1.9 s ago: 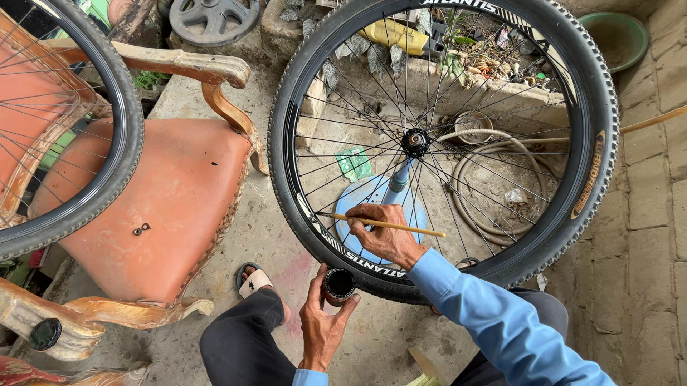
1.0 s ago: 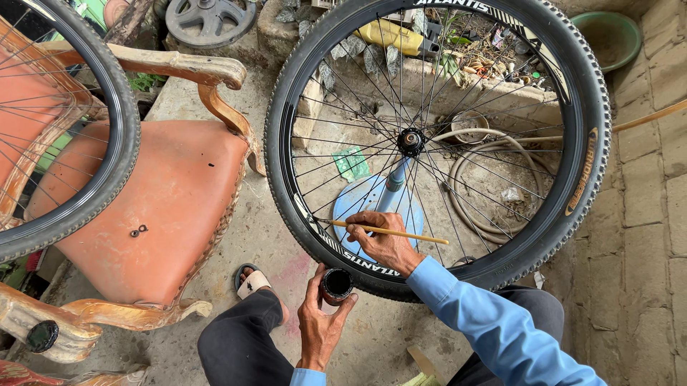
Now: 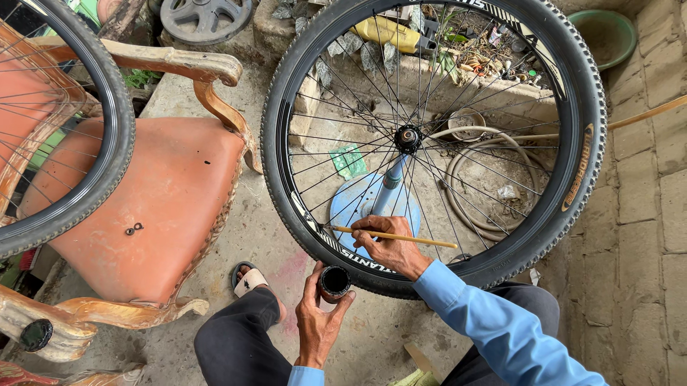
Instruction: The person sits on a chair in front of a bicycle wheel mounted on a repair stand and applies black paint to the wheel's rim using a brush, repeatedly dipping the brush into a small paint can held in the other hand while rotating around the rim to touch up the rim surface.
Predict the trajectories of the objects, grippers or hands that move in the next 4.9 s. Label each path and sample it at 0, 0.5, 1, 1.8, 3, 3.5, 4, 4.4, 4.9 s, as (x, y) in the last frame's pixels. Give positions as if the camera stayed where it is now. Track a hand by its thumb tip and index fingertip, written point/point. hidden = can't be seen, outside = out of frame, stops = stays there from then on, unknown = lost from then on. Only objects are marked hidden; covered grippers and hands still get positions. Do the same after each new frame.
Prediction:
wooden-handled paintbrush: (389, 236) (384, 229) (386, 225) (377, 223) (402, 234) (404, 238) (395, 236) (403, 241) (411, 244)
right hand: (357, 231)/(354, 227) (353, 224)/(348, 221) (353, 218)/(349, 213) (344, 217)/(341, 213) (369, 230)/(364, 229) (369, 237)/(365, 235) (365, 233)/(358, 229) (373, 244)/(366, 235) (382, 245)/(375, 238)

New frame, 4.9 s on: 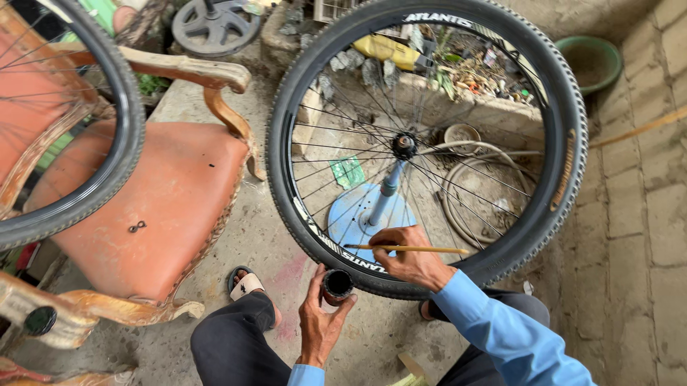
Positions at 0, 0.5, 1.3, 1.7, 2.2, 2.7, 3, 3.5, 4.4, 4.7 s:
wooden-handled paintbrush: (406, 249) (381, 238) (406, 263) (441, 310) (451, 326) (480, 333) (495, 316) (491, 319) (478, 324) (479, 324)
small can of black paint: (336, 287) (340, 285) (336, 283) (344, 293) (346, 296) (375, 311) (386, 317) stops
left hand: (355, 296)/(329, 268) (361, 292)/(334, 265) (354, 293)/(334, 265) (361, 304)/(337, 271) (364, 307)/(338, 271) (386, 327)/(367, 285) (396, 333)/(375, 287) (399, 334)/(381, 293) stops
right hand: (377, 250)/(371, 243) (341, 225)/(339, 218) (370, 245)/(368, 235) (397, 283)/(394, 271) (409, 298)/(407, 291) (436, 307)/(434, 299) (444, 297)/(443, 291) (444, 296)/(442, 287) (433, 298)/(434, 289) (434, 298)/(435, 289)

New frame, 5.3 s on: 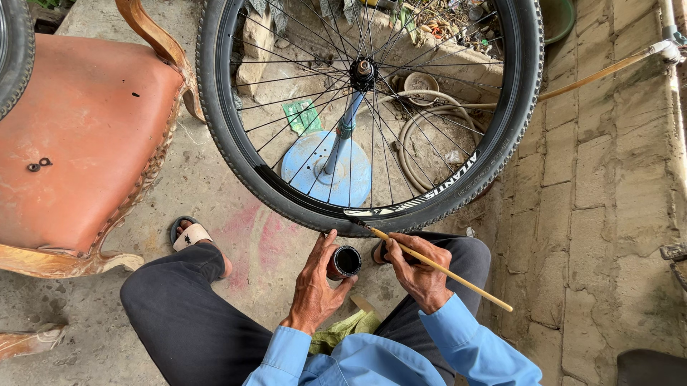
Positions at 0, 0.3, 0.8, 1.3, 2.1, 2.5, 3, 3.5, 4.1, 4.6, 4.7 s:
small can of black paint: (345, 263) (344, 263) (344, 263) (344, 263) (339, 262) (338, 261) (339, 262) (334, 260) stops
left hand: (355, 279)/(338, 240) (355, 280)/(337, 239) (355, 280)/(339, 241) (355, 280)/(340, 242) (351, 278)/(335, 242) (351, 278)/(333, 239) (351, 279)/(335, 241) (347, 277)/(330, 240) (343, 274)/(319, 232) (346, 278)/(329, 243) (344, 278)/(327, 244)

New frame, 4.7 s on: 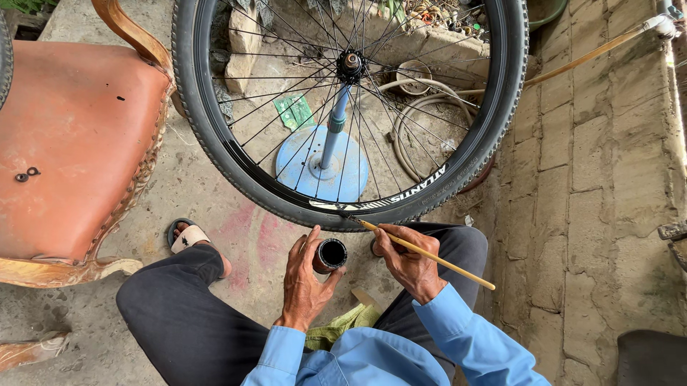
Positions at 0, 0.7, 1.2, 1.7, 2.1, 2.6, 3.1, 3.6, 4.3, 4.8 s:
wooden-handled paintbrush: (418, 251) (414, 250) (395, 246) (375, 236) (378, 236) (389, 240) (409, 246) stops
left hand: (343, 272)/(324, 239) (348, 271)/(323, 231) (345, 270)/(324, 237) (349, 272)/(329, 238) (347, 271)/(327, 238) (347, 272)/(322, 232) (343, 270)/(317, 229) (338, 267)/(309, 224) stops
right hand: (377, 232)/(378, 225) (374, 231)/(375, 223) (350, 226)/(351, 218) (335, 222)/(337, 213) (339, 222)/(340, 213) (352, 226)/(352, 219) (369, 229)/(368, 222) stops

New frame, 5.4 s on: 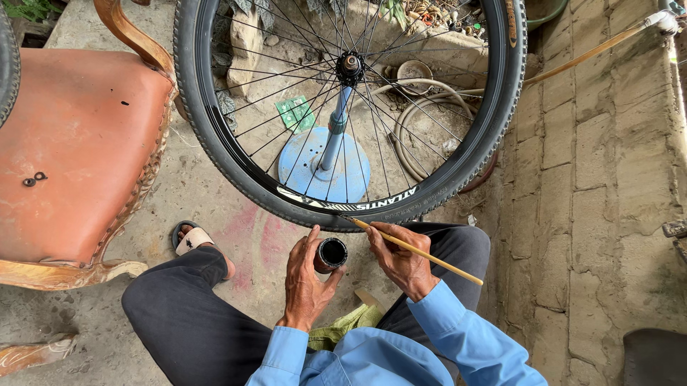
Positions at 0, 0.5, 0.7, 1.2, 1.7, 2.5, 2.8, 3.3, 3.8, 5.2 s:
wooden-handled paintbrush: (410, 249) (409, 249) (408, 249) (440, 261) (412, 261) (419, 261) (440, 264) (404, 250) (400, 249) (391, 248)
right hand: (369, 231)/(369, 222) (368, 231)/(369, 223) (368, 232)/(369, 222) (383, 238)/(381, 237) (366, 252)/(365, 247) (371, 251)/(370, 248) (387, 242)/(385, 239) (362, 230)/(364, 221) (357, 230)/(359, 221) (348, 229)/(350, 219)

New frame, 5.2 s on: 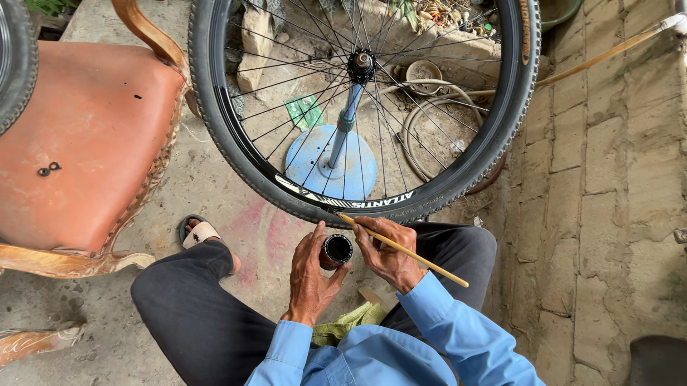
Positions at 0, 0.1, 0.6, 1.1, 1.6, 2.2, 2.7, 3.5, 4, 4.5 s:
wooden-handled paintbrush: (397, 247) (395, 245) (400, 246) (416, 250) (420, 251) (420, 253) (408, 248) (399, 246) (412, 250) (420, 254)
right hand: (354, 227)/(357, 217) (353, 226)/(355, 216) (360, 226)/(362, 217) (376, 228)/(378, 220) (381, 229)/(383, 221) (378, 228)/(380, 221) (368, 227)/(370, 219) (361, 225)/(363, 217) (372, 229)/(374, 219) (379, 230)/(381, 223)

